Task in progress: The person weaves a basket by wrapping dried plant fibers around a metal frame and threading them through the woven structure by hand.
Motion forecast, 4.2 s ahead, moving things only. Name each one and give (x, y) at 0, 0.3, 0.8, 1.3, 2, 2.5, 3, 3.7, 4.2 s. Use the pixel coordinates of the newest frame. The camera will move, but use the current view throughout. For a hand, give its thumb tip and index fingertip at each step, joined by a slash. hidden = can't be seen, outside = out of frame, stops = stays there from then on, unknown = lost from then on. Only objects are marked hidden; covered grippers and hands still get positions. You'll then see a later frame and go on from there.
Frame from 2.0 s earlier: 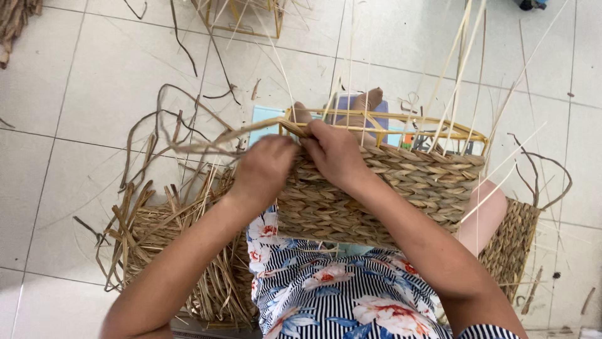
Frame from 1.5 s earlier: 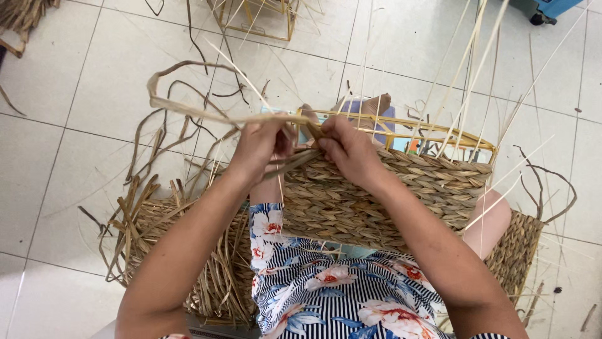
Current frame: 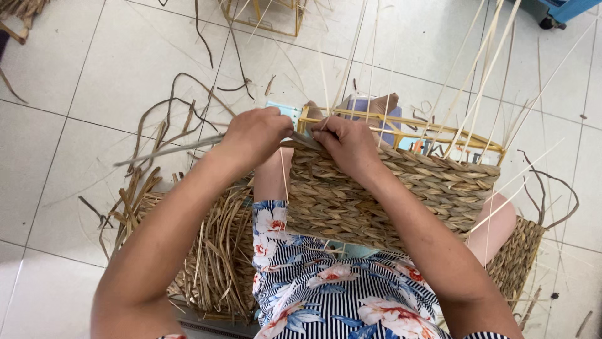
woven basket on yellow metal frame: (390, 193) (390, 191) (390, 189) (389, 191) (383, 188) (376, 188) (366, 186) (359, 185) (363, 194)
bundle of thin pale strips: hidden hidden (194, 211) (194, 211) (194, 211) (194, 211) (194, 211) (199, 192) (215, 207)
long tan dried fiber strand: (221, 146) (202, 160) (275, 174) (276, 158) (265, 159) (246, 174) (232, 183) (219, 185) (216, 196)
short dark dried fiber strands: (202, 144) (287, 141) (249, 99) (301, 77) (308, 123) (280, 124) (234, 134) (238, 129) (238, 129)
left hand: (284, 135)/(286, 134) (284, 139)/(279, 136) (289, 151)/(287, 151) (298, 130)/(307, 127) (287, 126)/(292, 121) (271, 121)/(268, 120) (175, 123)/(182, 123) (201, 192)/(198, 192) (213, 223)/(218, 220)
right hand: (315, 133)/(315, 126) (304, 146)/(308, 132) (306, 137)/(309, 130) (293, 156)/(310, 149) (308, 155)/(299, 134) (309, 152)/(304, 140) (309, 149)/(302, 135) (303, 146)/(300, 138) (269, 147)/(257, 141)

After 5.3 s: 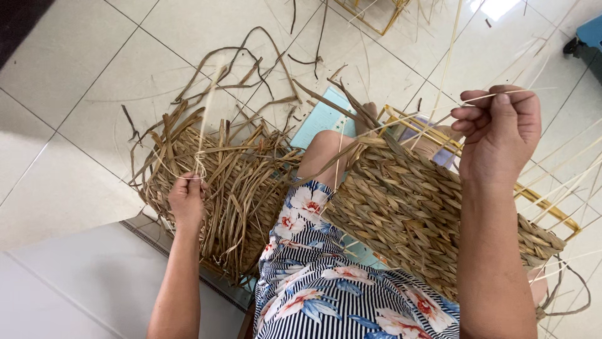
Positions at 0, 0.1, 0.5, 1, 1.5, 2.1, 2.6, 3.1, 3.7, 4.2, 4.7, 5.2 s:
woven basket on yellow metal frame: (442, 212) (442, 212) (442, 212) (442, 212) (442, 212) (428, 205) (427, 204) (431, 206) (442, 211) (442, 211) (451, 215) (445, 220)
bundle of thin pale strips: (198, 162) (188, 160) (210, 153) (269, 149) (249, 158) (226, 169) stops
single thin pale strip: (451, 113) (417, 118) (356, 114) (350, 120) (413, 92) (426, 116) (361, 122) (367, 124) (380, 110) (382, 116) (382, 116) (383, 125)
long tan dried fiber strand: (334, 158) (334, 158) (334, 158) (334, 158) (334, 158) (343, 159) (346, 157) (341, 164) (388, 192) (395, 211) (389, 225) (385, 221)
short dark dried fiber strands: (340, 104) (340, 104) (340, 104) (340, 104) (340, 104) (340, 104) (338, 100) (395, 200) (412, 173) (407, 165) hidden hidden
left hand: (198, 178)/(203, 176) (191, 174)/(196, 171) (212, 157)/(218, 156) (265, 159)/(273, 161) (330, 139)/(328, 119) (345, 152)/(352, 145) (350, 149)/(358, 141) (352, 138)/(357, 146) (378, 124)/(369, 122) (370, 126)/(372, 120) (373, 125)/(377, 117) (371, 127)/(370, 121)
right hand: (502, 94)/(492, 95) (477, 95)/(469, 94) (396, 100)/(390, 97) (389, 100)/(385, 102) (453, 67)/(451, 69) (474, 16)/(489, 5) (353, 118)/(370, 118) (388, 140)/(386, 141) (389, 150)/(387, 137) (398, 139)/(401, 131) (380, 147)/(384, 133) (416, 181)/(412, 165)

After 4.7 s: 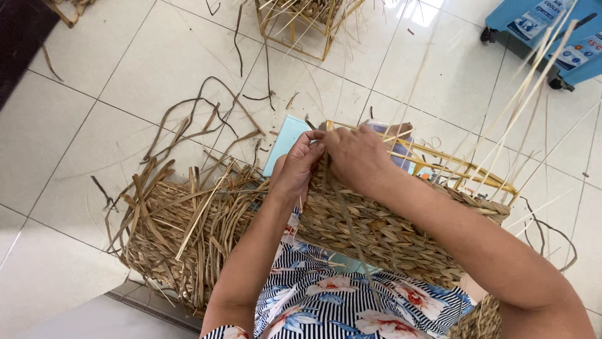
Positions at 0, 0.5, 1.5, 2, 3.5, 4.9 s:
woven basket on yellow metal frame: (400, 209) (399, 214) (421, 212) stops
single thin pale strip: (328, 132) (330, 140) (352, 162) (364, 173) hidden hidden
long tan dried fiber strand: (353, 231) (354, 226) (342, 239) (351, 248) (391, 134) (472, 204)
short dark dried fiber strands: hidden hidden (400, 157) (395, 160) (357, 136) (416, 150)
left hand: (322, 142)/(326, 133) (323, 143)/(322, 137) (346, 147)/(352, 136) (349, 146)/(352, 137) (351, 141)/(349, 140) (365, 155)/(362, 154)
right hand: (333, 159)/(333, 146) (366, 184)/(359, 170) (349, 205)/(343, 191) (346, 173)/(346, 166) (361, 168)/(358, 148) (413, 180)/(419, 176)

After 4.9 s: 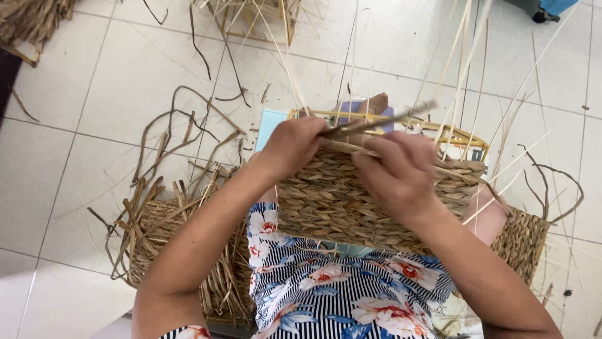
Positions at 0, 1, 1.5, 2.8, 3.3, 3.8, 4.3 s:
woven basket on yellow metal frame: (378, 186) (374, 189) (354, 181) (371, 185) stops
long tan dried fiber strand: (428, 166) (361, 148) (356, 161) (400, 192) (408, 190) (407, 185) (401, 190)
short dark dried fiber strands: (376, 122) (352, 129) (354, 142) (368, 147) (368, 147) hidden hidden
broad tan dried fiber strand: hidden hidden hidden (361, 171) (397, 182) (418, 161) (425, 162)
left hand: (324, 139)/(322, 139) (332, 128)/(337, 127) (229, 213)/(229, 214) (234, 166)/(231, 159) (347, 174)/(347, 169) (323, 162)/(324, 154) (326, 133)/(332, 122)
right hand: (362, 155)/(365, 149) (349, 154)/(353, 146) (370, 156)/(373, 153) (480, 187)/(481, 170) (355, 182)/(354, 167) (339, 152)/(339, 137) (355, 169)/(364, 158)

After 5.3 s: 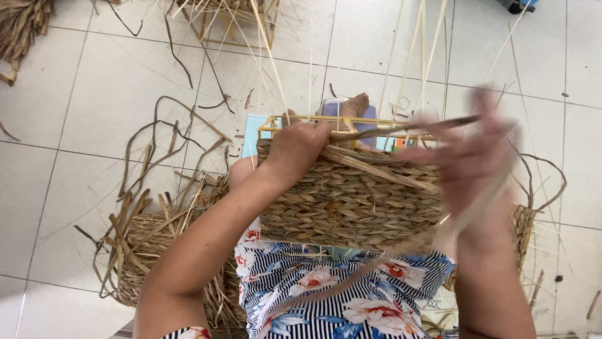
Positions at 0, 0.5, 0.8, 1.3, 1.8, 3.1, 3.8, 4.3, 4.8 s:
long tan dried fiber strand: (381, 171) (356, 170) (358, 167) hidden hidden hidden hidden hidden hidden
short dark dried fiber strands: (404, 128) (429, 136) (441, 152) hidden hidden hidden hidden hidden hidden
broad tan dried fiber strand: (437, 193) (410, 166) (402, 173) (434, 136) (437, 105) (413, 126) (421, 157) stops
left hand: (325, 138)/(321, 133) (328, 141)/(322, 142) (332, 143)/(333, 141) (333, 151)/(342, 142) (333, 158)/(335, 144) (354, 147)/(349, 144) (349, 140)/(348, 141) (344, 140)/(345, 131) (347, 142)/(346, 137)
right hand: (498, 137)/(462, 99) (374, 157)/(379, 155) (355, 166)/(365, 155) (351, 164)/(350, 158) (349, 134)/(346, 133) (421, 128)/(442, 106) (365, 152)/(366, 146) (357, 149)/(357, 140) (354, 148)/(352, 136)

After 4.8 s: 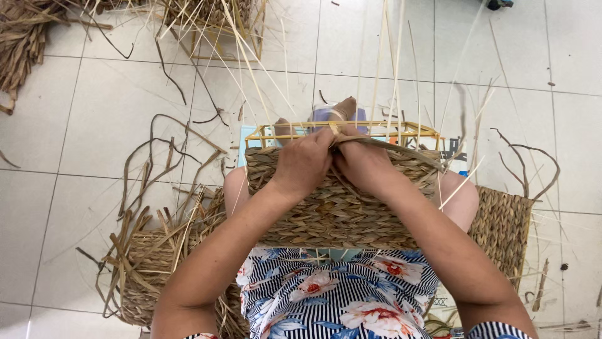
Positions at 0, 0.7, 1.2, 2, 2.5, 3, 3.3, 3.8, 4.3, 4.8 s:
broad tan dried fiber strand: (400, 151) (440, 198) (411, 199) (390, 186) (397, 185) (388, 186) (389, 183) (372, 204) (371, 189) (374, 190)
left hand: (328, 146)/(325, 140) (330, 138)/(329, 137) (327, 145)/(332, 131) (328, 149)/(333, 132) (348, 123)/(350, 122) (368, 164)/(365, 143) (348, 134)/(349, 132) (317, 155)/(310, 155) (139, 174)/(147, 172) (325, 148)/(324, 142)
right hand: (336, 151)/(333, 140) (386, 100)/(383, 99) (344, 156)/(338, 155) (362, 137)/(365, 139) (443, 120)/(447, 122) (498, 103)/(511, 99) (411, 196)/(422, 190) (412, 240)/(404, 220) (387, 196)/(385, 174) (408, 163)/(404, 161)

